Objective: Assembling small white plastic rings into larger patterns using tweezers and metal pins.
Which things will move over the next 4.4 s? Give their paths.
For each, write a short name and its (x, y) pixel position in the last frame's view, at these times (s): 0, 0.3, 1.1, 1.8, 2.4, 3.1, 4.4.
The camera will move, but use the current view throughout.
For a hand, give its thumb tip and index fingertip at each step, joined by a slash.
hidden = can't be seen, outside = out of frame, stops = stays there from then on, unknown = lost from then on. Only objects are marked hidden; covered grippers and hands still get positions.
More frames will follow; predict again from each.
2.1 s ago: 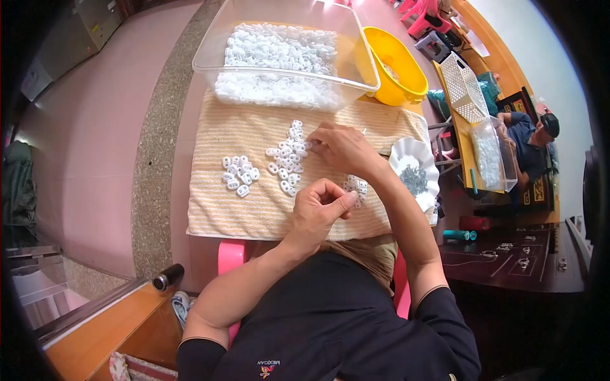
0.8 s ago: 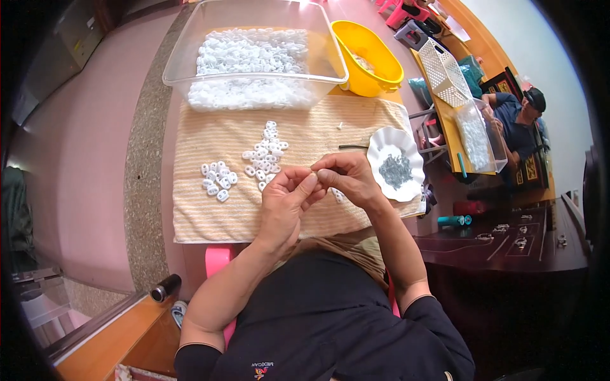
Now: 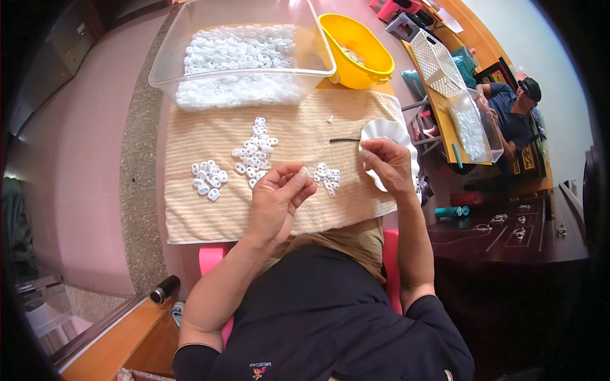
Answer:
small white plastic insert: (306, 170) (300, 170) (304, 174) (306, 175) (311, 178) (323, 183) (318, 182)
left hand: (300, 174)/(300, 167) (296, 173)/(296, 165) (301, 177)/(299, 169) (305, 178)/(303, 171) (306, 181)/(305, 173) (319, 185)/(323, 183) (319, 183)/(320, 188)
right hand: (363, 152)/(361, 147) (382, 151)/(382, 145) (381, 141)/(377, 135) (377, 147)/(373, 143) (380, 154)/(379, 151) (331, 189)/(329, 180) (326, 182)/(326, 172)

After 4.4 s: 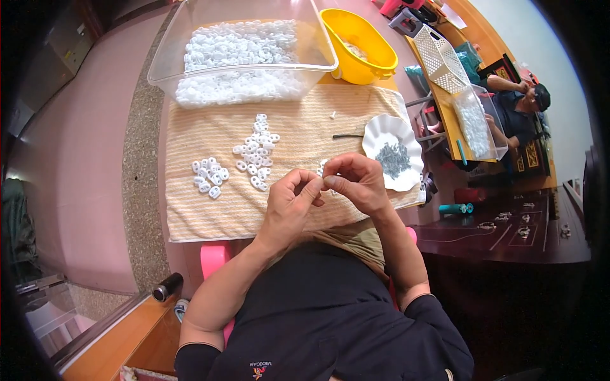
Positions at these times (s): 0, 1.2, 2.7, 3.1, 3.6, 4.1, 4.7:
left hand: (322, 180)/(322, 185) (313, 176)/(311, 180) (311, 179)/(312, 170) (312, 180)/(313, 172) (313, 180)/(314, 174) (315, 183)/(316, 176) (318, 183)/(319, 177)
right hand: (329, 180)/(328, 169) (325, 178)/(321, 177) (326, 174)/(321, 172) (325, 177)/(320, 175) (325, 179)/(322, 178) (324, 179)/(323, 182) (325, 178)/(323, 185)

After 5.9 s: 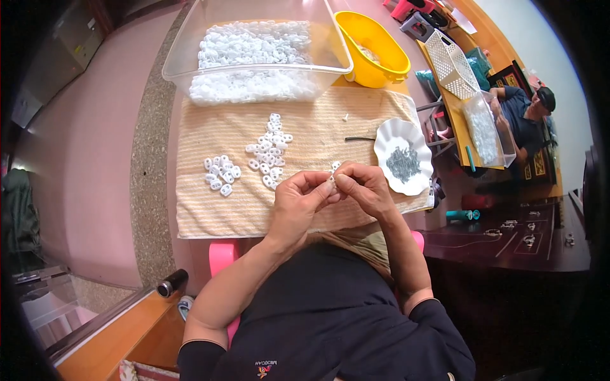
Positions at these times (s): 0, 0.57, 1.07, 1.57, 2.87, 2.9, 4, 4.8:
small white plastic insert: (332, 180) (318, 170) (317, 168) (315, 167) (317, 170) (317, 171) (322, 175) (325, 177)
left hand: (330, 183)/(331, 177) (315, 175)/(315, 167) (313, 173)/(313, 164) (311, 170)/(311, 163) (313, 173)/(313, 166) (314, 173)/(314, 167) (317, 177)/(318, 171) (320, 179)/(321, 173)
right hand: (339, 178)/(336, 185) (326, 146)/(326, 146) (296, 140)/(294, 135) (303, 146)/(298, 135) (334, 171)/(328, 160) (334, 170)/(328, 160) (336, 177)/(328, 160) (334, 183)/(326, 165)

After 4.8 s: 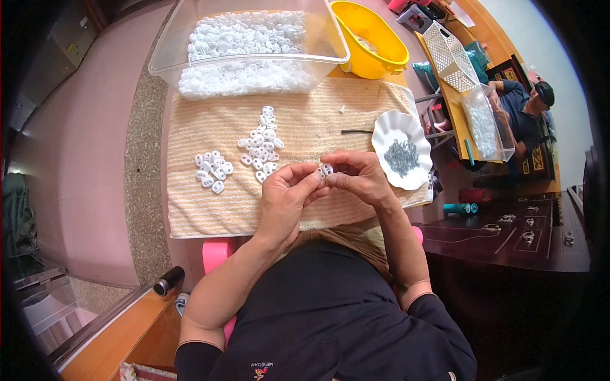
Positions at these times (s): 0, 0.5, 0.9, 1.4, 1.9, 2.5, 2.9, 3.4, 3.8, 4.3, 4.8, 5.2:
left hand: (315, 174)/(316, 167) (319, 177)/(320, 170) (318, 176)/(320, 169) (322, 176)/(322, 172) (327, 180)/(325, 183) (326, 179)/(323, 181) (321, 174)/(319, 182) (331, 180)/(328, 185) (334, 182)/(330, 185) (333, 180)/(328, 184) (331, 178)/(326, 182) (329, 177)/(324, 181)
right hand: (330, 178)/(322, 160) (331, 182)/(322, 165) (332, 182)/(323, 165) (337, 184)/(328, 165) (334, 190)/(327, 172) (336, 191)/(330, 171) (335, 175)/(338, 163) (411, 46)/(415, 36) (326, 127)/(324, 119) (291, 132)/(287, 123) (281, 128)/(278, 125) (277, 129)/(274, 124)

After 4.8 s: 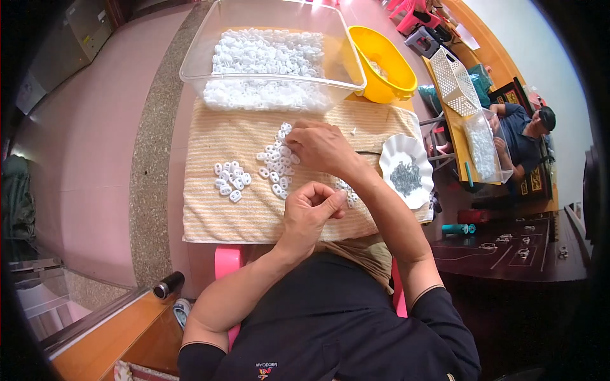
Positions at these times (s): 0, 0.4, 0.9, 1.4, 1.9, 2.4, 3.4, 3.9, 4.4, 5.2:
left hand: (343, 194)/(338, 198) (341, 193)/(336, 197) (340, 191)/(335, 196) (339, 191)/(334, 195) (321, 179)/(319, 181) (330, 187)/(330, 186) (337, 193)/(334, 184) (327, 188)/(325, 180) (329, 191)/(328, 183) (330, 191)/(328, 184)
right hand: (297, 145)/(294, 142) (293, 146)/(291, 141) (291, 146)/(291, 144) (290, 145)/(291, 139) (313, 157)/(313, 153) (340, 196)/(337, 188) (337, 153)/(333, 146) (336, 160)/(333, 155) (341, 184)/(338, 182) (340, 187)/(338, 186)

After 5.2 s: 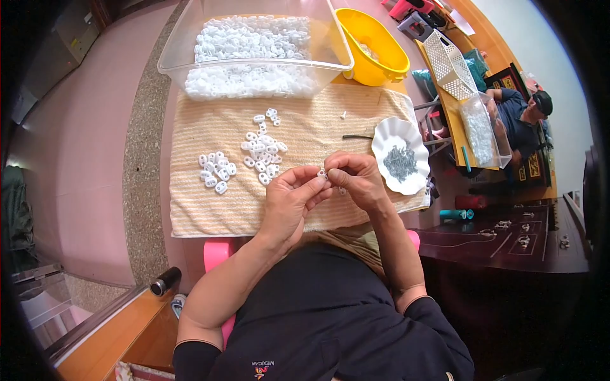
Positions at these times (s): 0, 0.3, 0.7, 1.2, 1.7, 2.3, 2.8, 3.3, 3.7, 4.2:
right hand: (330, 173)/(328, 173) (329, 173)/(327, 174) (326, 174)/(324, 178) (328, 176)/(326, 178) (333, 176)/(326, 177) (336, 175)/(328, 177) (331, 175)/(328, 180) (340, 162)/(333, 160) (298, 156)/(292, 142) (307, 150)/(302, 140)

